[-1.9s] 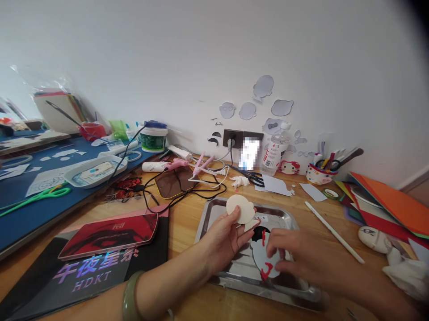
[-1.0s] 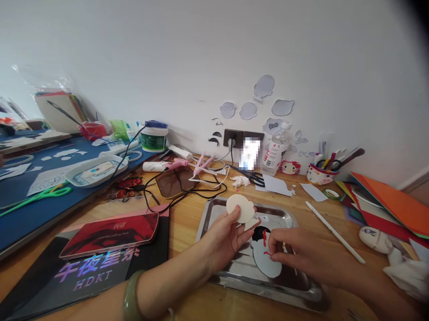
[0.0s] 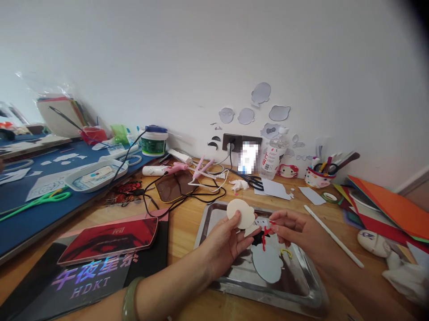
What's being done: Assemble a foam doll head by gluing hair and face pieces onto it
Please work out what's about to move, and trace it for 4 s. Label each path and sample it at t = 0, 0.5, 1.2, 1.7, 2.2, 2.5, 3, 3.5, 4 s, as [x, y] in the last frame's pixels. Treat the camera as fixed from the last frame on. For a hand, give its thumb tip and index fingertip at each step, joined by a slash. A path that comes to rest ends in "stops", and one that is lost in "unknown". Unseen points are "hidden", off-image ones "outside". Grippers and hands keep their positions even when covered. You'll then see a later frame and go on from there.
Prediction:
red foam outfit piece: [269, 231] [261, 234] stops
left hand: [243, 213]/[250, 212] [243, 211]/[253, 211] [246, 212]/[260, 214] [247, 212]/[260, 214] [246, 213]/[259, 215] [246, 215]/[259, 216] [245, 212]/[260, 214] [245, 212]/[259, 214] [245, 213]/[256, 212]
right hand: [272, 225]/[270, 222] [265, 233]/[261, 228] [265, 237]/[261, 232] [263, 235]/[263, 231] [266, 236]/[263, 234] [268, 238]/[263, 234] [271, 234]/[267, 226] [269, 237]/[263, 230] [271, 239]/[261, 236]

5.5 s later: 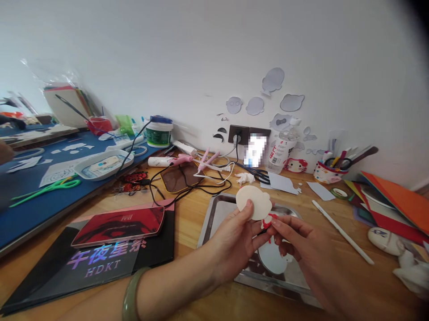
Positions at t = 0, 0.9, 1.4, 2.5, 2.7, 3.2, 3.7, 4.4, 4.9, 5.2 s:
cream foam doll base: [255, 203] [254, 203] [255, 203] [255, 206] [257, 207] [258, 209] [245, 197] [250, 204] stops
red foam outfit piece: [269, 221] [270, 222] [270, 222] [259, 226] [261, 228] [262, 228] [252, 213] [255, 224] stops
small yellow foam ring: hidden hidden hidden hidden hidden hidden [294, 246] [291, 245] [290, 244] [283, 240]
left hand: [252, 200]/[267, 202] [251, 201]/[266, 200] [253, 203]/[266, 201] [255, 202]/[264, 206] [257, 204]/[266, 208] [258, 205]/[266, 210] [246, 194]/[254, 196] [251, 201]/[259, 204] stops
right hand: [273, 220]/[267, 223] [267, 225]/[262, 227] [267, 225]/[264, 231] [267, 230]/[265, 225] [266, 232]/[266, 227] [266, 231]/[266, 228] [291, 226]/[287, 227] [298, 244]/[292, 246] [294, 244]/[294, 245] [287, 231]/[292, 235]

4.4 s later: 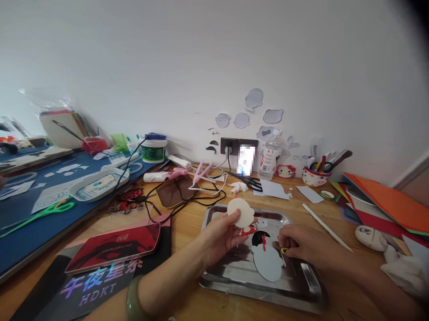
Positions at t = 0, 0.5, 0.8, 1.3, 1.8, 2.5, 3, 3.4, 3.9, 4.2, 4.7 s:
cream foam doll base: [241, 213] [242, 214] [243, 215] [245, 216] [248, 221] [248, 221] [249, 221] [249, 221] [242, 216] [243, 217] [245, 212]
red foam outfit piece: [247, 232] [249, 232] [249, 233] [252, 236] [255, 243] [255, 241] [255, 243] [256, 242] [272, 230] [275, 228] [259, 232]
small yellow foam ring: [284, 251] [283, 250] [275, 245] [258, 236] [255, 242] [256, 240] [255, 239] [255, 239] [275, 242] [286, 244] hidden
left hand: [242, 210]/[250, 212] [242, 212]/[250, 213] [243, 212]/[252, 214] [244, 213]/[254, 215] [249, 219]/[258, 223] [247, 217]/[257, 221] [248, 218]/[258, 221] [248, 217]/[257, 221] [242, 212]/[253, 214] [241, 213]/[251, 214] [244, 210]/[255, 208]
right hand: [290, 249]/[285, 251] [287, 249]/[287, 251] [279, 236]/[283, 240] [259, 239]/[262, 237] [259, 244]/[258, 242] [266, 238]/[262, 235] [261, 239]/[262, 239] [265, 242]/[259, 237] [275, 232]/[273, 235] [279, 231]/[271, 226] [261, 230]/[263, 235]

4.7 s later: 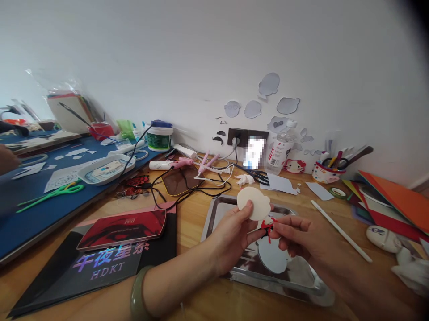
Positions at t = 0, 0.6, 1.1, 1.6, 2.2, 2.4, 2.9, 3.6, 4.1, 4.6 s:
cream foam doll base: [255, 204] [257, 205] [254, 204] [254, 206] [255, 207] [250, 206] [247, 205] [254, 213] stops
red foam outfit piece: [268, 225] [266, 228] [266, 225] [267, 225] [267, 227] [262, 224] [255, 221] [262, 233] [263, 233] [266, 234]
small yellow foam ring: hidden hidden hidden hidden hidden hidden [295, 241] [299, 227] [298, 231] hidden
left hand: [253, 202]/[265, 201] [257, 202]/[270, 205] [252, 201]/[266, 202] [251, 203]/[266, 204] [255, 204]/[267, 205] [251, 204]/[261, 203] [248, 203]/[256, 202] [253, 209]/[265, 213] [254, 209]/[267, 214] [256, 210]/[268, 214]
right hand: [272, 223]/[272, 229] [270, 223]/[271, 234] [270, 221]/[268, 227] [264, 227]/[262, 230] [264, 228]/[261, 227] [274, 219]/[268, 215] [298, 244]/[293, 239] [295, 220]/[291, 220] [297, 223]/[289, 228] [282, 236]/[276, 215]

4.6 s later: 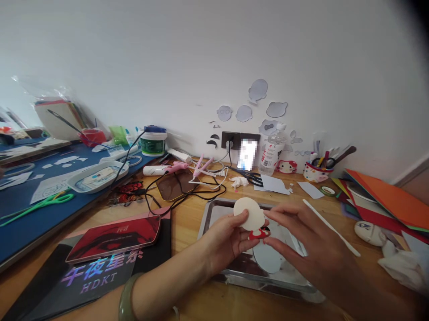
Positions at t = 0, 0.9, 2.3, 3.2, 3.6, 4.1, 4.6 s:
cream foam doll base: [249, 215] [254, 220] [242, 202] [230, 189] [231, 190] [236, 199] [236, 197]
red foam outfit piece: [258, 235] [262, 242] [250, 220] [237, 204] [238, 206] [243, 216] [242, 214]
small yellow foam ring: hidden hidden [297, 197] [296, 194] [292, 216] [288, 239] [288, 239]
left hand: [248, 212]/[260, 215] [253, 215]/[262, 218] [242, 201]/[253, 203] [228, 188]/[236, 186] [230, 189]/[239, 188] [236, 197]/[246, 198] [235, 194]/[243, 196]
right hand: [273, 235]/[266, 215] [268, 237]/[261, 206] [304, 198]/[299, 192] [306, 196]/[301, 194] [284, 224]/[280, 229] [279, 223]/[275, 226] [250, 222]/[243, 216]

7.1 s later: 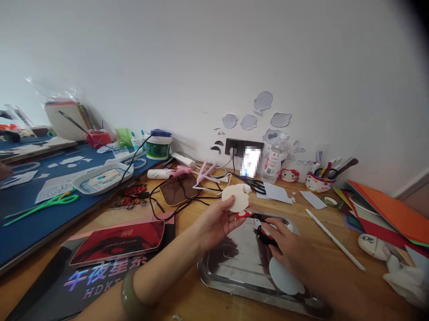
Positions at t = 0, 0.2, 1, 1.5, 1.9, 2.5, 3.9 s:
cream foam doll base: [236, 199] [235, 198] [259, 225] [268, 241] [269, 239] [268, 239] [266, 230]
red foam outfit piece: [243, 215] [242, 213] [263, 247] [271, 262] [272, 261] [271, 260] [270, 254]
black foam hair piece: [273, 214] [271, 211] [273, 212] [263, 221] [265, 219] [264, 219] [270, 212]
black foam hair piece: [267, 239] [276, 233] [276, 233] hidden hidden hidden hidden
left hand: [235, 197]/[243, 196] [235, 197]/[243, 197] [258, 221]/[268, 226] [267, 233]/[279, 236] [268, 231]/[281, 239] [268, 230]/[282, 236] [267, 227]/[276, 230]
right hand: [273, 242]/[259, 225] [282, 222]/[267, 212] [281, 213]/[277, 208] [272, 217]/[266, 218] [271, 221]/[264, 215] [271, 222]/[261, 212] [280, 221]/[281, 221]

